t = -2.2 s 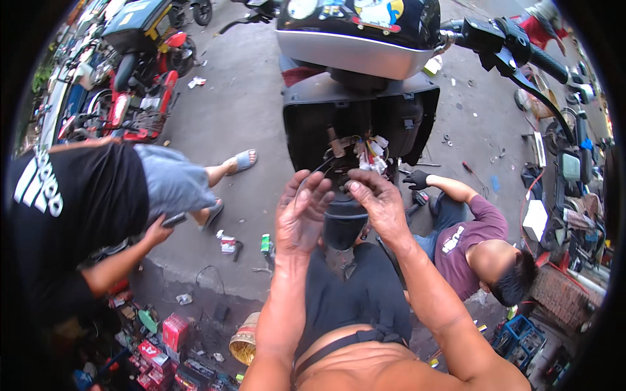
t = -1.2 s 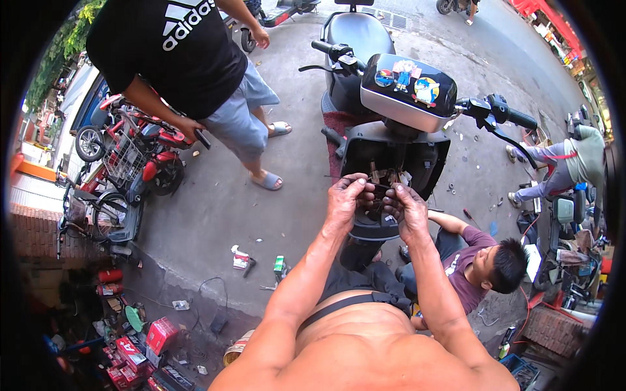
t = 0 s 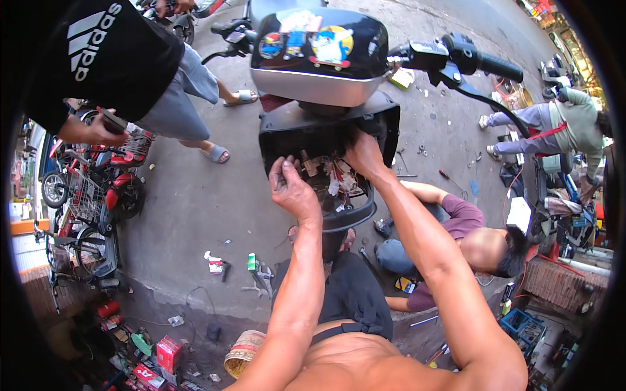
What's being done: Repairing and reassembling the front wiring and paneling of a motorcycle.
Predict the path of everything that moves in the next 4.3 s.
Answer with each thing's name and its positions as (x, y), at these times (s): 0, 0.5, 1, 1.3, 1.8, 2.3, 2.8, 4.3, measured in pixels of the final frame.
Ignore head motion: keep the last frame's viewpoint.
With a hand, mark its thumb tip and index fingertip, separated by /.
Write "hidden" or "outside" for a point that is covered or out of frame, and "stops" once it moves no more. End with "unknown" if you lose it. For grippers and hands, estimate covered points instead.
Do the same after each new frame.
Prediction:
wiring harness with white connectors: (340, 178) (345, 177) (344, 181) (347, 180) (329, 194) (348, 189) hidden (340, 162)
left hand: (287, 162)/(286, 158) (306, 146)/(306, 143) (311, 142)/(313, 137) (314, 137)/(317, 130) (288, 145)/(293, 143) (313, 144)/(306, 143) (326, 152)/(322, 150) (328, 157)/(324, 154)
right hand: (350, 138)/(347, 127) (340, 140)/(340, 141) (329, 138)/(326, 136) (333, 130)/(330, 126) (318, 143)/(319, 142) (332, 140)/(331, 143) (351, 155)/(355, 152) (343, 154)/(345, 140)

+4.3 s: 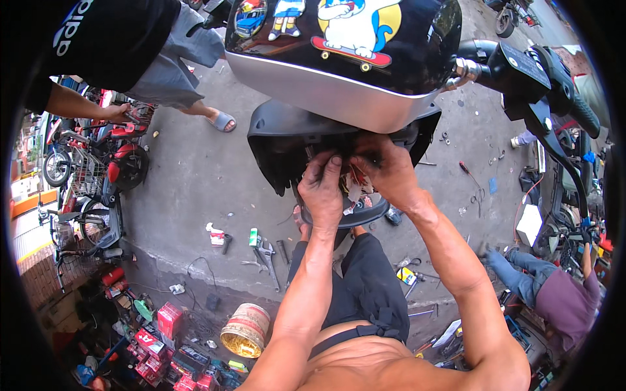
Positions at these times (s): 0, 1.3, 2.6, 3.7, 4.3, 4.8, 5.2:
wiring harness with white connectors: (352, 176) (348, 185) (344, 185) (335, 170) (345, 171) (341, 172) (351, 173)
left hand: (338, 159)/(334, 153) (336, 160)/(334, 154) (332, 157)/(333, 151) (307, 146)/(310, 138) (339, 154)/(329, 150) (335, 153)/(337, 161) (354, 154)/(357, 162)
right hand: (358, 159)/(362, 142) (354, 156)/(359, 137) (348, 159)/(353, 140) (343, 156)/(356, 141) (350, 152)/(356, 139) stops

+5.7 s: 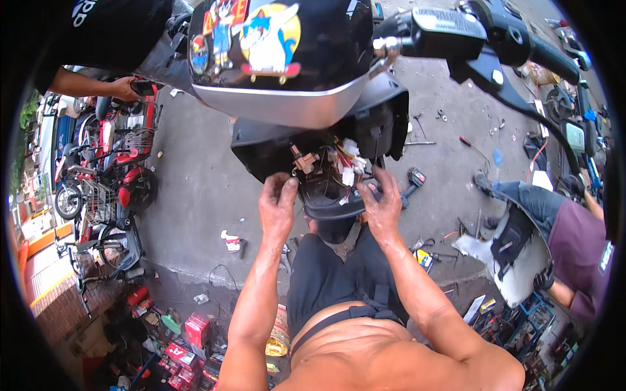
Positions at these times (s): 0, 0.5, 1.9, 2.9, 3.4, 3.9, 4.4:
black scooter front panel: (511, 249) (511, 249) (520, 275) (435, 304) (404, 292) (345, 296) (353, 276)
white plug on blue headlight cable: hidden hidden hidden (414, 309) (359, 286) (281, 258) (289, 239)
left hand: (292, 183)/(289, 177) (282, 205)/(281, 197) (403, 269)/(405, 257) (408, 320)/(412, 311) (357, 295)/(361, 290) (283, 267)/(292, 263) (286, 253)/(296, 248)
right hand: (360, 186)/(375, 168) (361, 186)/(378, 177) (520, 316)/(531, 312) (434, 344)/(470, 335) (427, 344)/(446, 321) (464, 261)/(437, 270) (467, 232)/(445, 253)

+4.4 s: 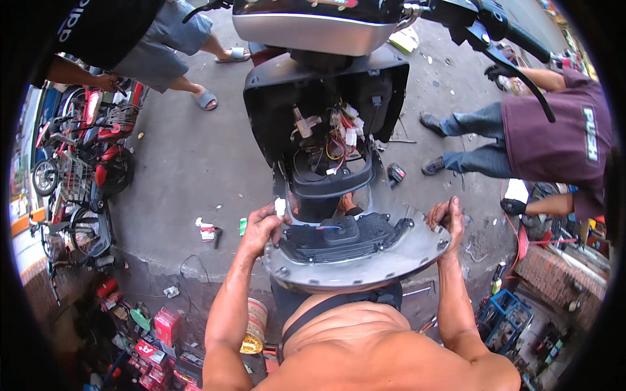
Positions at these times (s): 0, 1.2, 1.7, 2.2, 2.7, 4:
white plug on blue headlight cable: (280, 206) (326, 181) (331, 183) (332, 181) (332, 176) (310, 175)
wiring harness with white connectors: (344, 129) (346, 133) (346, 134) (346, 134) (348, 134) (353, 142)
left hand: (276, 221)/(286, 217) (327, 181)/(325, 193) (330, 183)/(328, 194) (333, 180)/(328, 192) (329, 174)/(330, 186) (268, 227)/(281, 230)
right hand: (460, 197)/(440, 220) (345, 161)/(341, 167) (343, 163)/(341, 171) (342, 164)/(341, 172) (343, 163)/(334, 167) (423, 168)/(409, 176)

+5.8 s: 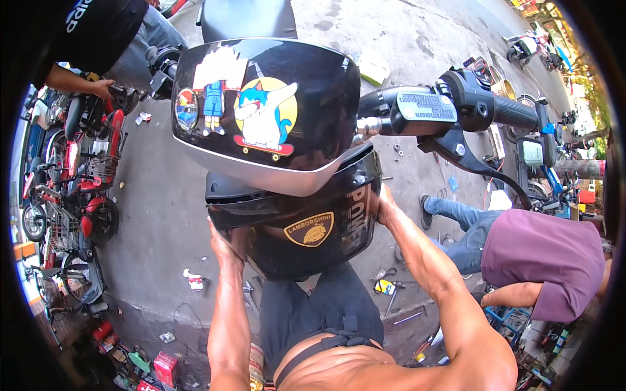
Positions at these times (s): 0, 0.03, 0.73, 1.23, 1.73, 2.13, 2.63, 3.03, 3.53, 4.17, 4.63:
black scooter front panel: (298, 227) (300, 226) (305, 220) (308, 225) (276, 225) (280, 221) (293, 231) (300, 270) (304, 291) (305, 293) (303, 282)
left hand: (222, 209)/(226, 204) (229, 207)/(227, 204) (203, 218)/(210, 204) (173, 225)/(178, 207) (162, 225)/(170, 204) (175, 230)/(186, 214) (209, 228)/(206, 211) (244, 291)/(231, 259) (241, 324)/(231, 289) (240, 326)/(228, 286) (237, 313)/(224, 274)
right hand: (361, 181)/(356, 183) (361, 182)/(357, 184) (375, 173)/(357, 169) (360, 173)/(353, 168) (345, 215)/(334, 226) (351, 211)/(341, 220) (383, 201)/(367, 195) (404, 228)/(391, 216) (397, 249)/(394, 236) (394, 253)/(392, 234) (398, 238)/(396, 219)

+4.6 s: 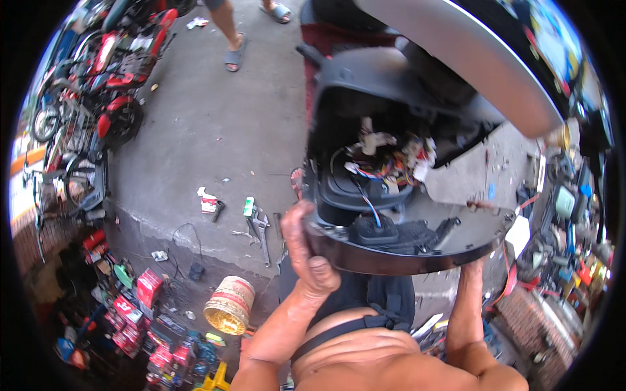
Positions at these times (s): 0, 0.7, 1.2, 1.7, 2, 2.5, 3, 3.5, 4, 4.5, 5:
black scooter front panel: (401, 239) (394, 181) (390, 174) (408, 168) (408, 168) (409, 175) (454, 180) (403, 165) (408, 161) (392, 158) (408, 159)
left hand: (319, 266)/(300, 203) (358, 153)/(316, 121) (364, 132)/(321, 112) (390, 153)/(315, 103) (388, 154)/(320, 109) (416, 145)/(336, 83) (449, 156)/(468, 107) (457, 147)/(455, 80) (468, 149)/(470, 81) (448, 153)/(440, 75) (462, 160)/(441, 73)
right hand: (482, 223)/(482, 204) (504, 169)/(498, 162) (506, 154)/(488, 150) (514, 167)/(501, 160) (520, 160)/(501, 148) (487, 162)/(482, 151) (494, 164)/(474, 146) (406, 169)/(390, 170) (407, 152)/(383, 158) (398, 150)/(380, 159) (414, 128)/(392, 125)

